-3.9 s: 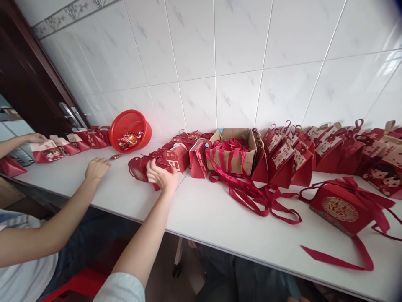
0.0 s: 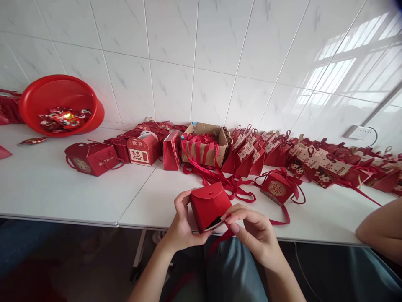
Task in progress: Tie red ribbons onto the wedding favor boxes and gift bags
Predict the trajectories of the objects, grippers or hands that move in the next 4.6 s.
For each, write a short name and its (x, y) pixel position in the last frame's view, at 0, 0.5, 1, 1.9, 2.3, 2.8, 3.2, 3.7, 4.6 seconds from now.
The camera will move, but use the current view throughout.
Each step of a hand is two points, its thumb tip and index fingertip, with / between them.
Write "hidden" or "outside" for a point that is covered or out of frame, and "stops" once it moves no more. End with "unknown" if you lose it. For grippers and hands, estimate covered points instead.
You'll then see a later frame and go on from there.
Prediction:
red satin ribbon: (222, 236) (227, 217) (229, 221) (231, 225) (231, 224) (232, 224) (231, 222) (237, 221) (233, 219)
left hand: (208, 229)/(192, 193) (209, 228)/(200, 192) (208, 229)/(197, 186) (207, 232)/(199, 189) stops
right hand: (232, 224)/(227, 225) (264, 237)/(260, 229) unknown

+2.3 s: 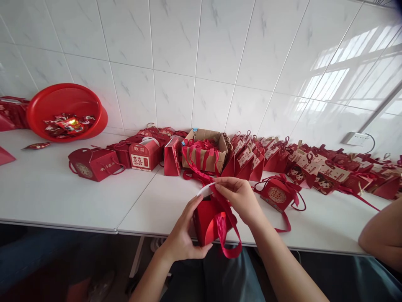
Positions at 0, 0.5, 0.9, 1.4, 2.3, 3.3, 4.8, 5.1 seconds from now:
red satin ribbon: (232, 231) (233, 231) (231, 229) (237, 228) (233, 226) (229, 226) (231, 225) (228, 208)
right hand: (214, 185)/(212, 183) (213, 188)/(213, 181) (213, 191)/(211, 190) (224, 182)/(222, 187) (226, 194)/(224, 193) (220, 188)/(220, 189) (214, 183)/(212, 190) (228, 175)/(225, 181)

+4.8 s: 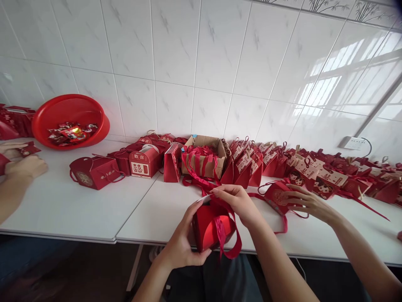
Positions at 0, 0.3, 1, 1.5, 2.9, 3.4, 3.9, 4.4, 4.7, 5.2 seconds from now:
red favor box with rounded flaps: (212, 225) (212, 223) (223, 215) hidden outside outside outside outside outside outside
red satin ribbon: (230, 231) (226, 214) (235, 273) (183, 181) (253, 274) (255, 279) (253, 290) (268, 281) (253, 249) (264, 222)
left hand: (206, 247)/(202, 203) (208, 246)/(202, 201) (225, 237)/(241, 219) (165, 138)/(187, 163) (259, 254)/(254, 252) (259, 265)/(256, 266) (248, 256)/(246, 259) (255, 254)/(253, 254) (243, 226)/(237, 225) (259, 195)/(249, 192)
right hand: (213, 189)/(211, 196) (226, 181)/(223, 186) (274, 291)/(260, 261) unknown

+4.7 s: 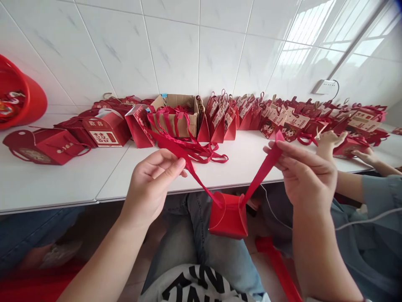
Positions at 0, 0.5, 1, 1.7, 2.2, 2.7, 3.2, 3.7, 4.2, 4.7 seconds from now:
red favor box with rounded flaps: (228, 216) (235, 206) (183, 169) (178, 171) (179, 170) (177, 169) (179, 168) (176, 169) (182, 170) (182, 170)
red satin ribbon: (198, 179) (201, 153) (154, 107) (163, 114) (163, 114) (162, 112) (162, 115) (160, 112) (183, 104) (182, 118)
left hand: (185, 162)/(184, 163) (192, 129)/(186, 130) (142, 62)/(133, 64) (159, 85)/(154, 91) (159, 76)/(155, 85) (157, 73)/(153, 82) (159, 80)/(155, 85) (155, 74)/(152, 78) (186, 95)/(181, 100) (181, 110)/(179, 111)
right hand: (280, 155)/(285, 143) (298, 131)/(331, 108) (241, 92)/(248, 95) (208, 65)/(214, 74) (207, 74)/(211, 80) (208, 65)/(214, 72) (205, 75)/(211, 81) (207, 63)/(214, 73) (186, 91)/(182, 92) (187, 107)/(185, 118)

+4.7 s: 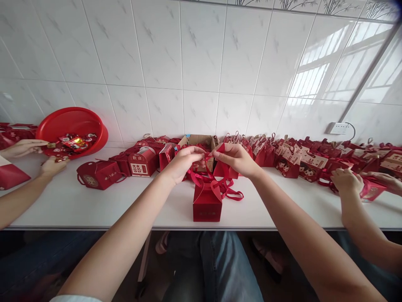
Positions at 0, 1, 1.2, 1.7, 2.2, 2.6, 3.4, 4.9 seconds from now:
red satin ribbon: (208, 159) (208, 192) (208, 190) (209, 187) (210, 189) (209, 189) (213, 185) (208, 195)
left hand: (208, 154)/(205, 154) (158, 189)/(161, 185) (174, 192)/(176, 190) (202, 186)/(190, 195) (202, 191)/(190, 195) (203, 191)/(190, 195) (209, 174)/(211, 168) (202, 188)/(205, 188)
right hand: (214, 154)/(211, 160) (258, 191)/(260, 198) (247, 188)/(245, 183) (216, 185)/(227, 196) (223, 187)/(227, 195) (209, 184)/(207, 186) (203, 188)/(205, 197) (207, 189)/(207, 196)

